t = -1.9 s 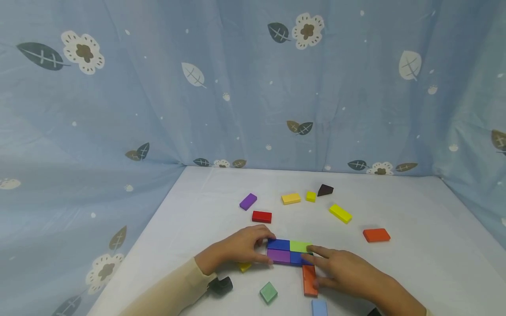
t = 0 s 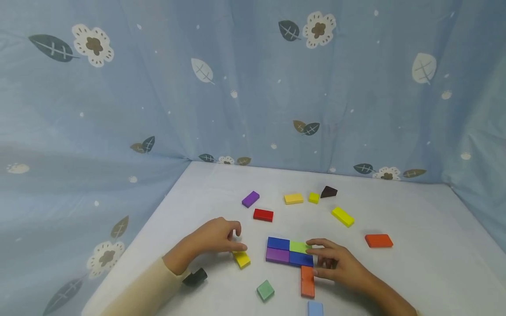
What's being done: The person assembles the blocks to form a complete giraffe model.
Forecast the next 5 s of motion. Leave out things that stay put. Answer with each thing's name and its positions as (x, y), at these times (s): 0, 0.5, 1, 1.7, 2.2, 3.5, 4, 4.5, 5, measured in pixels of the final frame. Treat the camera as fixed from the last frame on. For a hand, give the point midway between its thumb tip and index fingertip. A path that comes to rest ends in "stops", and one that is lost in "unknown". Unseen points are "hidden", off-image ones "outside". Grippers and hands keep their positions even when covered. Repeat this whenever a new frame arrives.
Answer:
yellow rectangular block: (241, 258) (245, 258) (250, 267) (254, 269) (258, 272) (267, 274) stops
left hand: (240, 246) (245, 259) (250, 269) (250, 277) (256, 280) (266, 277) (267, 277) stops
right hand: (307, 264) (305, 270) stops

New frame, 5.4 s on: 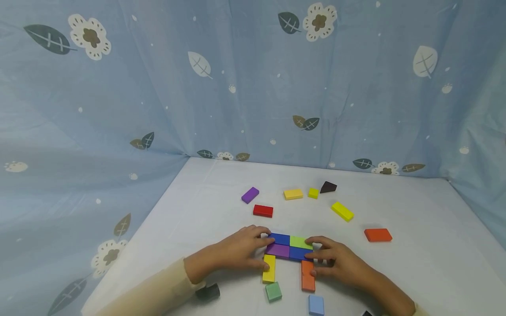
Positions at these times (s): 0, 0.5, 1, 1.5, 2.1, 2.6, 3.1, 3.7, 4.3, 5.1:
right hand: (305, 269) (305, 268) (305, 269) (305, 267) (316, 294) (317, 313) (312, 313) (310, 312) (306, 307) (306, 305)

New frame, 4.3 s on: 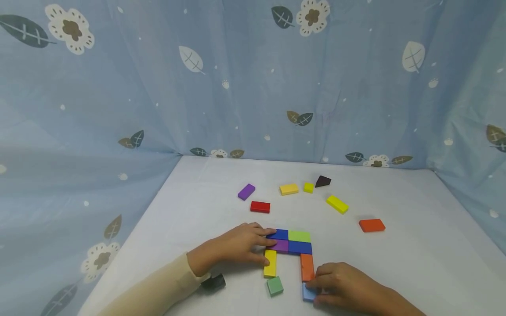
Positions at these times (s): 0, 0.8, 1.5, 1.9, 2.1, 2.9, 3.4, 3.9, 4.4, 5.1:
right hand: (307, 299) (307, 297) (307, 298) (305, 299) (305, 299) (304, 271) (303, 269) (302, 260) stops

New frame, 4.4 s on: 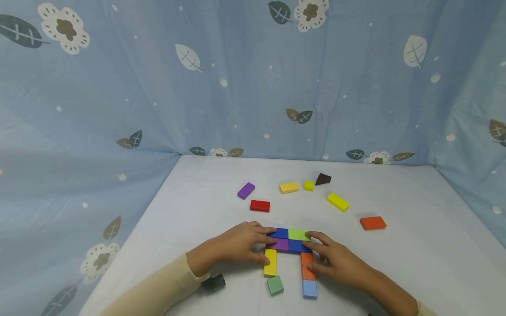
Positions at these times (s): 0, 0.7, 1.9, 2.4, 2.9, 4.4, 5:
left hand: (274, 256) (274, 256) (275, 295) (271, 298) (272, 298) (278, 260) (279, 262)

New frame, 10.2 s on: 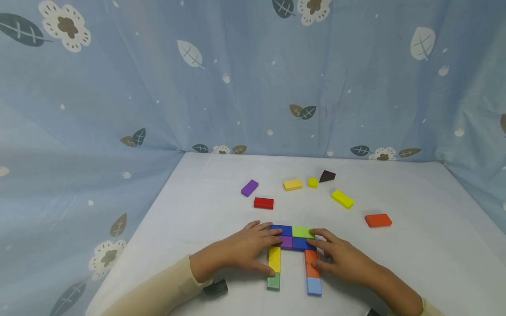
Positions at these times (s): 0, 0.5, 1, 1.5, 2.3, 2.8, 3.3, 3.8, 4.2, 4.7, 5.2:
red-orange rectangular block: (378, 220) (378, 220) (378, 220) (377, 221) (376, 222) (372, 228) (371, 228) (355, 230) (343, 233) (337, 234) (330, 235)
right hand: (306, 258) (306, 259) (311, 254) (355, 232) (378, 227) (370, 227) (370, 236) (352, 237) (340, 239) (333, 240) (326, 241)

